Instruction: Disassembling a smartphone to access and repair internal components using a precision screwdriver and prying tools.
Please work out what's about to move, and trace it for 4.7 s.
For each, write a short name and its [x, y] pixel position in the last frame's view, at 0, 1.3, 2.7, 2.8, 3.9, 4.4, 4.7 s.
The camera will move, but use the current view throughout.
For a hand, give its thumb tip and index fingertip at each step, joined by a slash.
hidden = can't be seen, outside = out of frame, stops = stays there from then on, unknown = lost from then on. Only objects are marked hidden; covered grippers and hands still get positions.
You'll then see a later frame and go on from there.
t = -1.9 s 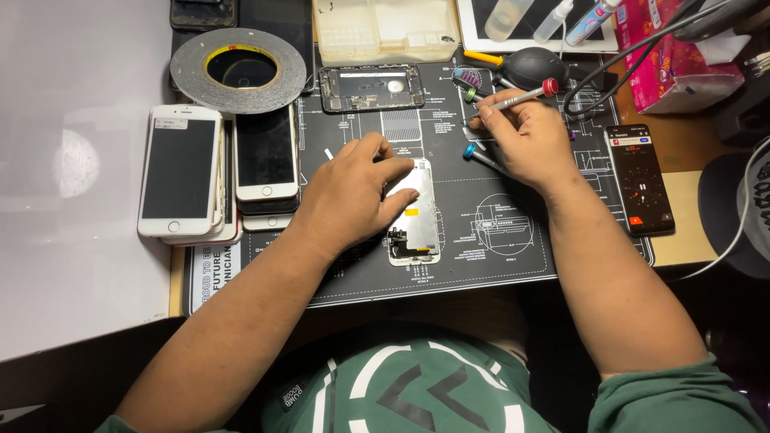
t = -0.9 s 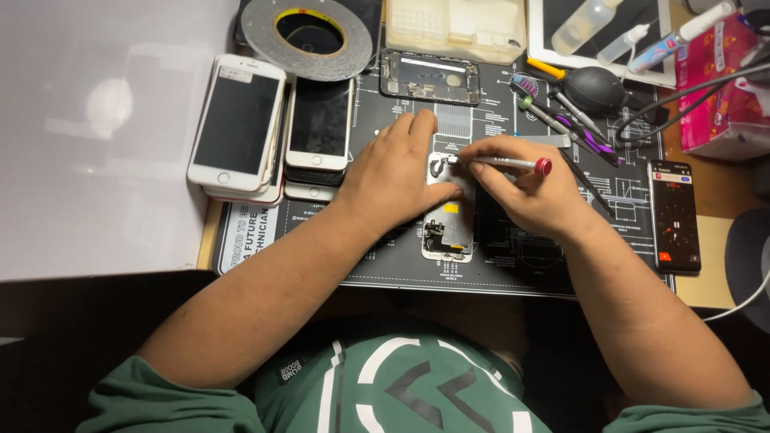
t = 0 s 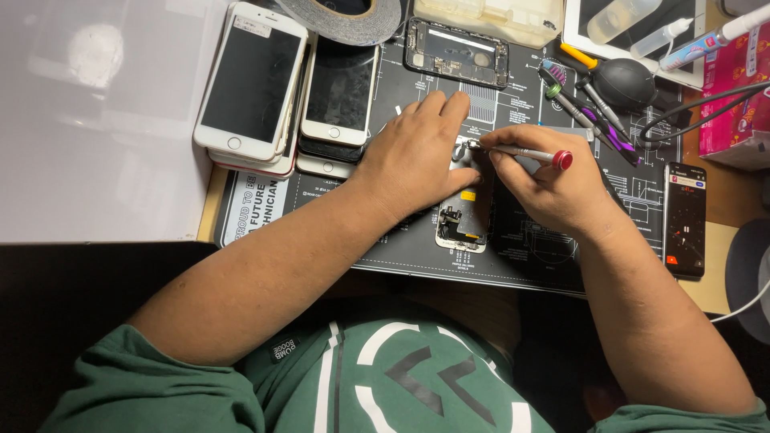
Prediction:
red-capped precision screwdriver: [525, 153] [512, 101] [500, 119] [506, 110] [586, 128] [578, 155] [572, 150]
left hand: [474, 177]/[457, 119] [473, 178]/[453, 123] [474, 180]/[447, 134] [474, 181]/[447, 133] [472, 177]/[453, 133] [472, 177]/[458, 132] [470, 170]/[452, 139]
right hand: [495, 149]/[485, 142] [480, 129]/[499, 65] [500, 110]/[537, 108] [503, 122]/[522, 98] [566, 131]/[595, 103] [605, 148]/[587, 149] [584, 149]/[575, 143]

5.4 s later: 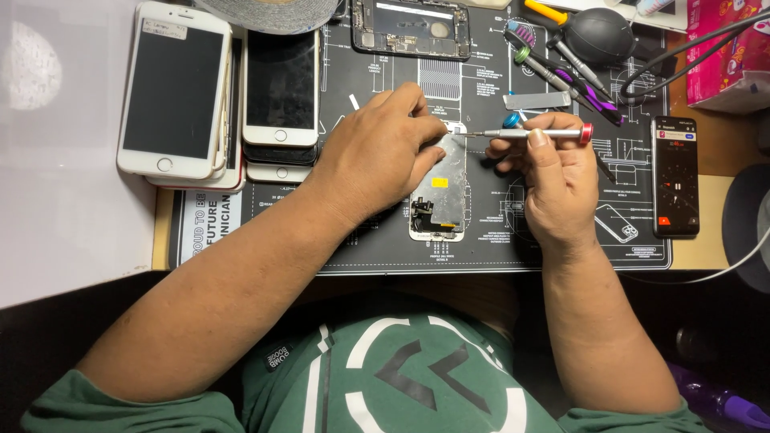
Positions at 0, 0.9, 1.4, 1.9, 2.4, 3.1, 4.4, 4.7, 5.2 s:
red-capped precision screwdriver: [529, 133] [518, 136] [503, 139] [490, 128] [482, 126] [480, 121] [509, 109] [590, 95] [557, 112]
left hand: [443, 156]/[433, 143] [443, 156]/[433, 142] [442, 157]/[435, 143] [444, 156]/[433, 145] [441, 153]/[433, 145] [442, 153]/[432, 146] [440, 153]/[428, 146] [444, 161]/[439, 106] [458, 201]/[429, 136]
right hand: [537, 133]/[529, 127] [525, 136]/[521, 127] [498, 132]/[488, 123] [489, 128]/[498, 93] [476, 106]/[545, 109] [488, 126]/[501, 104] [500, 111]/[526, 105] [604, 103]/[592, 92] [567, 141]/[543, 127]

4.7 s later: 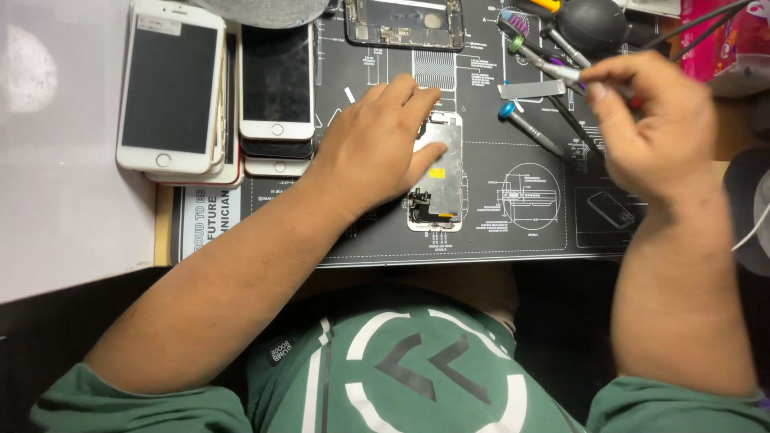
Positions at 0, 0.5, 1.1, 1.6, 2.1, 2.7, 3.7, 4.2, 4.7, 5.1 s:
red-capped precision screwdriver: [584, 78] [551, 97] [594, 122] [594, 122] [594, 122] [594, 122] [594, 122] [574, 71] [577, 103] [577, 103]
white phone screen assembly: [436, 172] [438, 185] [437, 192] [437, 192] [436, 193] [435, 192] [425, 191] [425, 191] [421, 190] [410, 190]
open phone body: [403, 23] [403, 23] [403, 23] [403, 23] [403, 23] [403, 23] [406, 17] [423, 58] [419, 66] [434, 68]
blue-capped precision screwdriver: [532, 131] [532, 131] [532, 131] [532, 131] [532, 131] [532, 131] [541, 153] [545, 86] [554, 103] [554, 103]
left hand: [441, 150]/[435, 95] [456, 189]/[426, 126] [427, 126]/[418, 111] [424, 108]/[427, 82] [447, 186]/[454, 133] [451, 177]/[453, 131] [396, 51]/[398, 41] [435, 88]/[418, 51] [441, 98]/[396, 38] [436, 80]/[419, 39]
right hand: [598, 88]/[587, 77] [563, 127]/[539, 114] [476, 109]/[479, 120] [482, 105]/[482, 118] [511, 39]/[498, 28] [499, 55]/[481, 34] [537, 163]/[533, 149] [549, 100]/[560, 99] [412, 197]/[473, 181] [401, 194]/[450, 177]

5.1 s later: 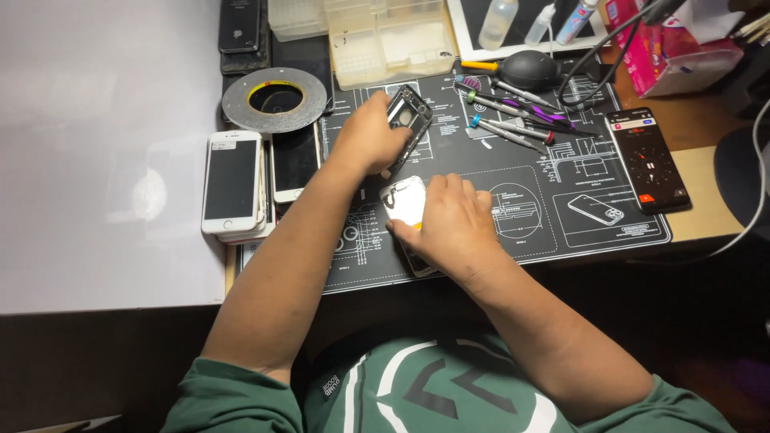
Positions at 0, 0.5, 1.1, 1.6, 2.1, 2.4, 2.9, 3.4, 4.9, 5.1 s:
white phone screen assembly: [414, 225] [414, 227] [418, 223] [517, 130] [450, 141] [414, 135] [340, 98] [400, 101] [438, 105] [441, 109]
open phone body: [399, 130] [345, 100] [346, 110] [424, 166] [439, 184] [439, 184] [438, 188] [449, 172] [455, 181] [455, 182]
left hand: [407, 137]/[391, 113] [346, 106]/[322, 51] [330, 115]/[292, 71] [409, 169]/[394, 126] [433, 174]/[405, 107] [379, 163]/[396, 131] [366, 135]/[367, 137] [396, 137]/[398, 132] [417, 136]/[419, 128] [415, 136]/[420, 133]
right hand: [395, 224]/[434, 205] [396, 234]/[419, 194] [406, 243]/[420, 198] [533, 133]/[515, 124] [471, 127]/[472, 147] [426, 161]/[414, 119] [433, 212]/[461, 165] [448, 191]/[471, 142] [456, 146]/[449, 140] [458, 151]/[453, 146]

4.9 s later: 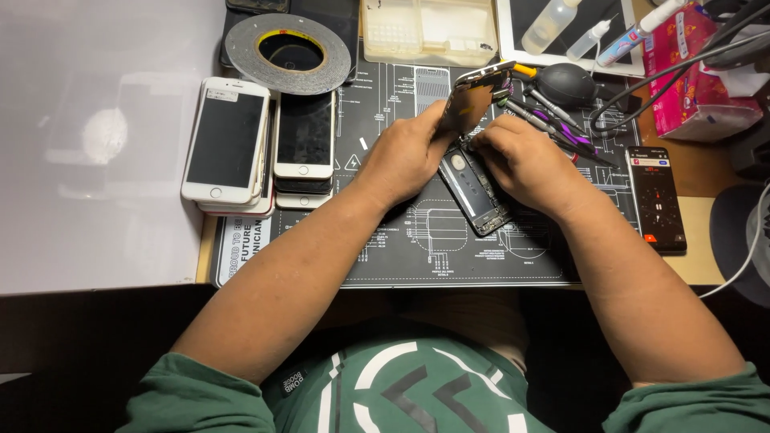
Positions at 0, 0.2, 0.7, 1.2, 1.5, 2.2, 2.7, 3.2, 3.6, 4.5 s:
left hand: [449, 134]/[453, 125] [448, 134]/[454, 132] [447, 133]/[453, 129] [445, 138]/[453, 137] [442, 140]/[450, 137] [442, 140]/[450, 133] [446, 139]/[439, 132] stops

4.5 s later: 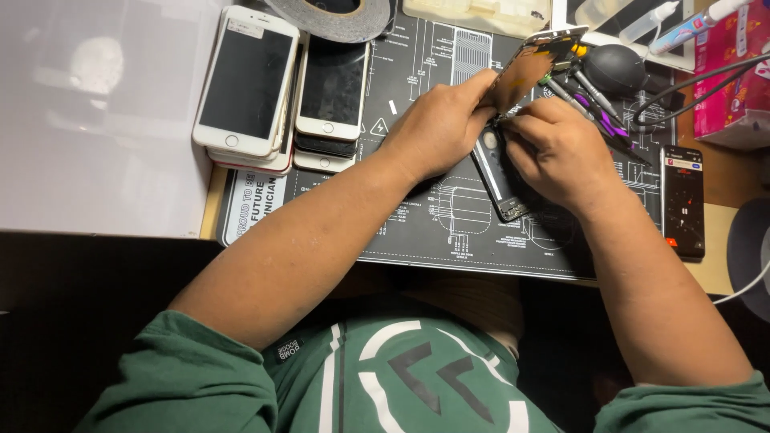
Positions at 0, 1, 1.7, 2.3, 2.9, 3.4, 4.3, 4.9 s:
white phone screen assembly: [529, 70] [522, 77] [518, 78] [518, 80] [517, 82] [516, 81] [516, 81] [529, 81]
right hand: [511, 133]/[508, 127] [516, 133]/[507, 124] [512, 131]/[507, 122] [515, 127]/[508, 123] [516, 128]/[509, 121] [516, 129]/[509, 124] [514, 130]/[507, 124] [498, 203]/[531, 165]

